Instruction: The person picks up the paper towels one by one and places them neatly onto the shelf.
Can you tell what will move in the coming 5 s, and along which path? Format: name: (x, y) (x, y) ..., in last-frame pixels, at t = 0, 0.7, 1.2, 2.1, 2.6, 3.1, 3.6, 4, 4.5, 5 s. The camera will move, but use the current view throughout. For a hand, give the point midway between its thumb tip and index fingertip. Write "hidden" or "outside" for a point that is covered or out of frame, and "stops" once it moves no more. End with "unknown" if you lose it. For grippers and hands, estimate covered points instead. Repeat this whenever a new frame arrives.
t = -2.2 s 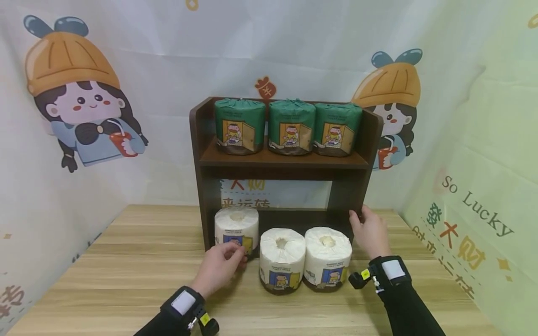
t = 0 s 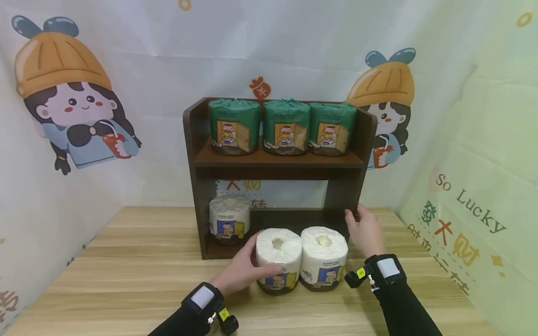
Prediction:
white wrapped paper roll: (278, 260) (278, 260) (278, 261) (274, 258) (272, 247) (269, 241) (270, 235) (268, 232) (269, 224) (268, 220)
left hand: (266, 241) (268, 250) (267, 250) (264, 246) (262, 236) (257, 232) (255, 234) (261, 245) (265, 238) (264, 236)

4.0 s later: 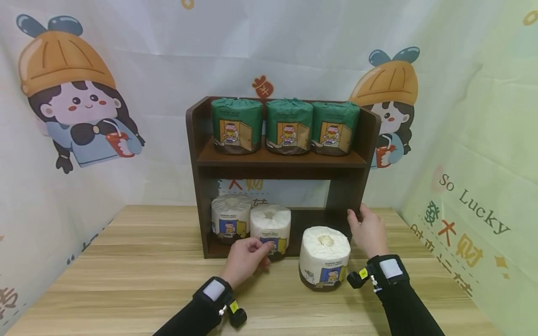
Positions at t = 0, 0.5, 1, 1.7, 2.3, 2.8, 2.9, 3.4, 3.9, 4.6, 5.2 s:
white wrapped paper roll: (270, 231) (271, 223) (271, 219) stops
white wrapped paper roll: (324, 258) (324, 258) (324, 258) (324, 258) (325, 257) (324, 258) (324, 258) (323, 258) (323, 250) (318, 242) (316, 236)
left hand: (263, 244) (267, 237) (266, 236) (289, 238) (305, 244) (308, 246) (307, 246) (307, 247) (306, 241) (301, 236) (296, 237)

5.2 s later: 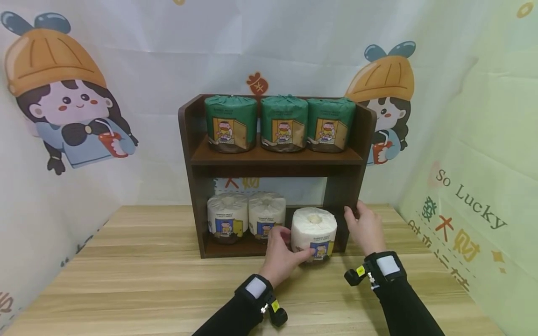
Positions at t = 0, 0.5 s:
left hand: (293, 235) (302, 245)

